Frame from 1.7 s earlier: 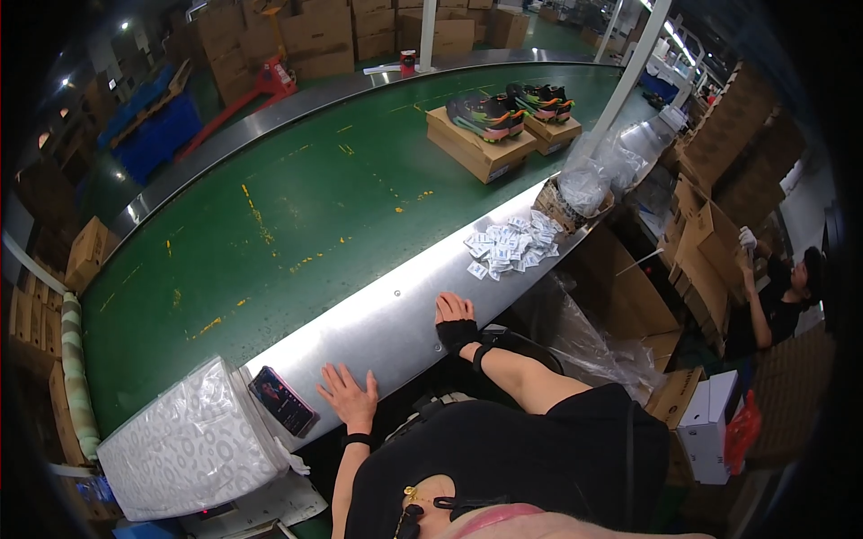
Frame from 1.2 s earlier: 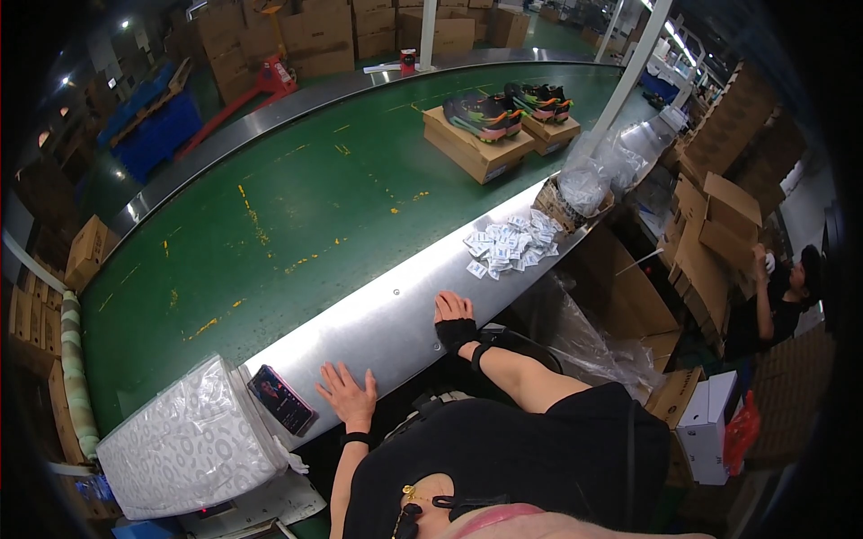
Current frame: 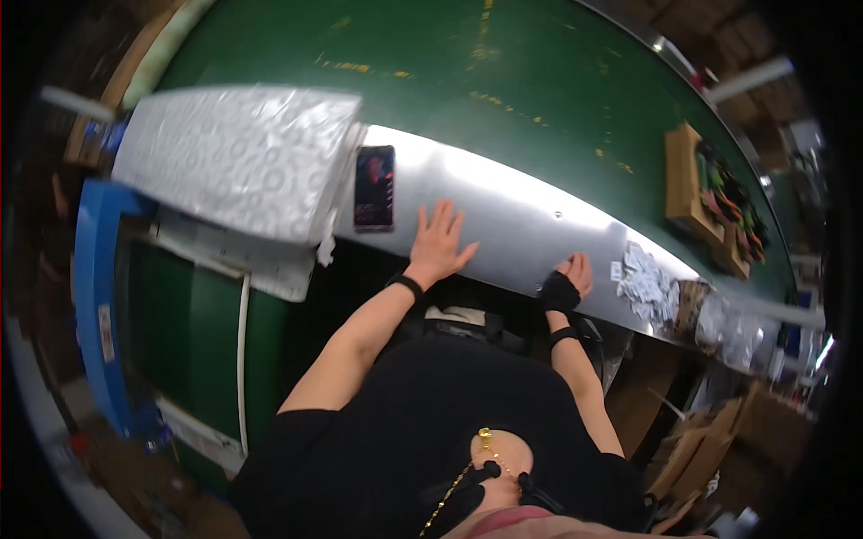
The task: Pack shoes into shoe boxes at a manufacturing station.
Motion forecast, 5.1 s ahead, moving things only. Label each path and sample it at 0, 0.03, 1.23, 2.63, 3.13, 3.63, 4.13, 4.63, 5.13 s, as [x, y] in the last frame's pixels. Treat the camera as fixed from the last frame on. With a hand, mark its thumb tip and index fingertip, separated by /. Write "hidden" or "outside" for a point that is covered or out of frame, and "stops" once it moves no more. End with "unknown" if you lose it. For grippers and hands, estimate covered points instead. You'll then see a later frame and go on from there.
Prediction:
brown cardboard shoe box: [688, 186] [688, 186] [688, 186] [591, 148] [559, 123] [559, 123] [559, 123] [526, 115] [573, 91]
black, green and orange sneaker: [711, 186] [711, 186] [711, 186] [711, 186] [711, 186] [536, 97] [548, 90] [552, 86] [635, 163]
black, green and orange sneaker: [727, 190] [727, 190] [727, 190] [727, 190] [727, 190] [563, 118] [571, 114] [583, 88] [661, 173]
left hand: [472, 243]/[457, 212] [471, 243]/[457, 212] [460, 249]/[446, 217] [448, 253]/[436, 219] [512, 119]/[516, 104] [566, 58]/[561, 50] [528, 93]/[520, 72] [490, 121]/[472, 127] [572, 116]/[571, 99]
right hand: [562, 261]/[569, 252] [564, 261]/[572, 252] [556, 266]/[569, 253] [572, 180]/[569, 191] [610, 125]/[620, 116] [608, 88]/[608, 88] [604, 112]/[609, 103] [582, 105]/[582, 83] [642, 183]/[654, 169]

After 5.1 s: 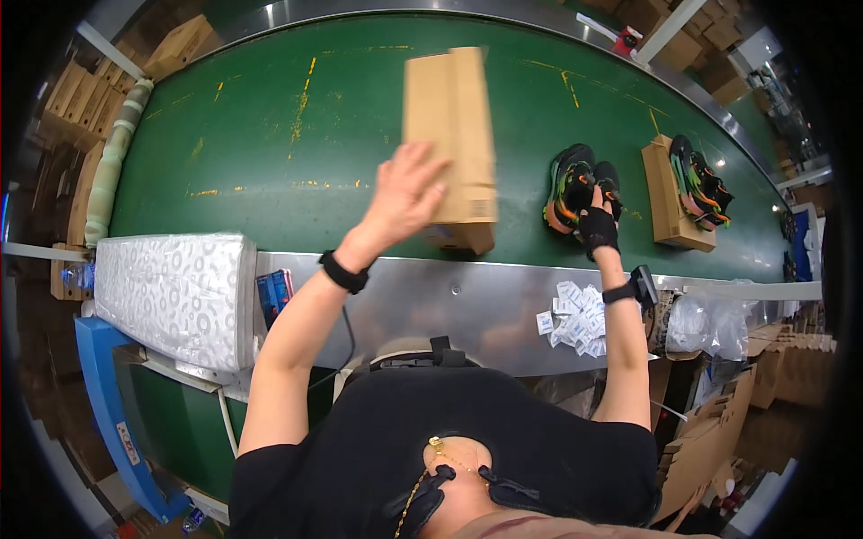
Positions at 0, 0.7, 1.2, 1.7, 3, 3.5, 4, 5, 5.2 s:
brown cardboard shoe box: [449, 151] [437, 167] [400, 142] stops
black, green and orange sneaker: [569, 189] [556, 207] [542, 227] [542, 227] [542, 227] [542, 227] [523, 215] [423, 78] [411, 140]
black, green and orange sneaker: [605, 189] [566, 226] stops
patterned white tissue paper sheet: [173, 296] [173, 296] [173, 296] [180, 292] [422, 162] [475, 160] [471, 131] [400, 130] [398, 142]
left hand: [445, 188]/[444, 165] [331, 208]/[328, 198] [340, 216]/[337, 214] [219, 308]/[202, 303] [407, 181]/[387, 139] [284, 209]/[262, 209] [342, 201]/[338, 199] [279, 226]/[287, 230] [259, 212]/[272, 221]
right hand: [582, 209]/[594, 188] [563, 220]/[566, 205] [546, 322]/[552, 315] [457, 212]/[462, 175] [577, 119]/[581, 122] [625, 197]/[624, 188] [519, 213]/[531, 217] [511, 94]/[494, 88] [459, 140]/[454, 143]

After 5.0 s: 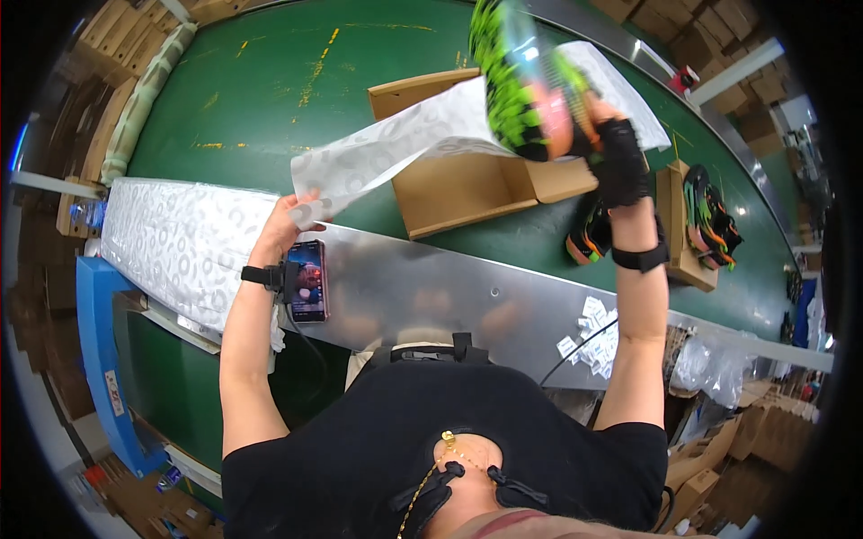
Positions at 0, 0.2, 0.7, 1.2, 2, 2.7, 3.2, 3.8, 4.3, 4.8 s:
brown cardboard shoe box: [479, 178] [479, 178] [479, 178] [479, 178] [479, 178] [479, 178] [461, 105] [460, 151] [432, 139] [151, 352]
brown cardboard shoe box: [681, 236] [681, 236] [681, 236] [681, 236] [681, 236] [681, 236] [681, 236] [681, 236] [681, 236] [658, 218]
black, green and orange sneaker: [530, 78] [488, 133] [461, 138] hidden hidden hidden hidden hidden hidden hidden
black, green and orange sneaker: [589, 229] [589, 229] [589, 229] [589, 229] [567, 271] [450, 149] [427, 125] hidden hidden hidden
patterned white tissue paper sheet: [465, 119] [460, 130] [456, 135] [470, 112] [464, 109] [464, 109] [464, 109] hidden hidden hidden
left hand: [319, 192]/[326, 197] [300, 173]/[310, 185] [291, 125]/[305, 131] [458, 142]/[453, 124] [518, 227]/[520, 208] [418, 126]/[407, 139] [407, 106]/[391, 110] [410, 164]/[402, 176] [325, 141]/[357, 136] [147, 372]/[170, 358]
right hand: [591, 112]/[572, 101] [523, 142]/[515, 143] [482, 148]/[489, 163] [500, 201]/[501, 195] [614, 231]/[599, 247] [552, 163]/[542, 175] [498, 176]/[507, 169] [530, 225]/[507, 198] [610, 186]/[625, 161] [675, 244]/[664, 247]

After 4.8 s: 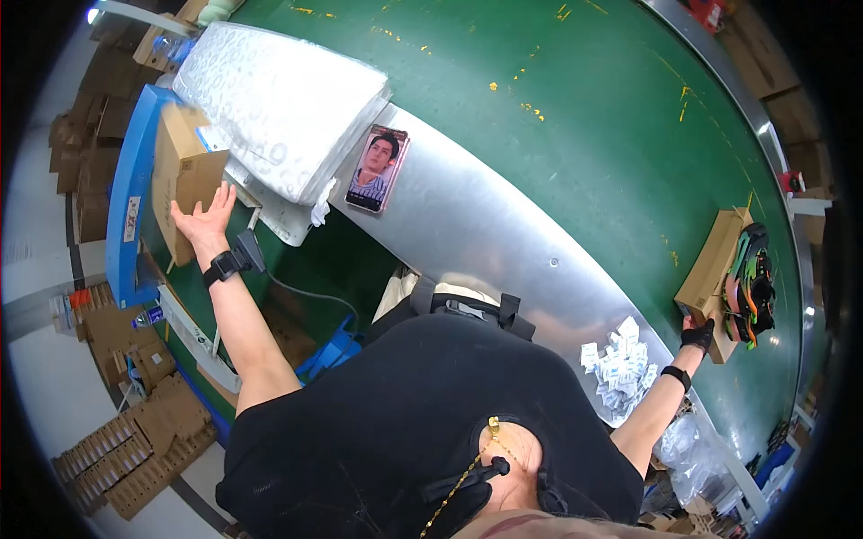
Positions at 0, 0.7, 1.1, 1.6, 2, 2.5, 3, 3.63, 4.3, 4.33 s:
brown cardboard shoe box: [189, 175] [173, 235] [173, 235] hidden hidden hidden hidden hidden hidden hidden
brown cardboard shoe box: [711, 283] [625, 192] [613, 176] [613, 176] [603, 168] [566, 117] [629, 120] [599, 145] [609, 148] [609, 148]
black, green and orange sneaker: [742, 286] [742, 286] [601, 128] [602, 129] [597, 124] [689, 209] [659, 263] stops
black, green and orange sneaker: [760, 287] [760, 287] [643, 164] [655, 153] [648, 136] [711, 189] [668, 227] stops
left hand: [175, 195]/[204, 195] [529, 127]/[531, 119] [619, 125]/[627, 108] [633, 94]/[623, 85] [563, 152]/[548, 158] [554, 102]/[527, 106] [641, 162]/[649, 139] [496, 119]/[490, 110] [428, 104]/[432, 97] [406, 100]/[413, 93]
right hand: [714, 315]/[704, 313] [579, 233]/[570, 232] [666, 168]/[674, 167] [673, 123]/[676, 131] [631, 154]/[660, 125] [713, 230]/[730, 218] [645, 252]/[678, 224] [668, 262]/[658, 255] [609, 358]/[619, 359] [616, 361]/[626, 362]

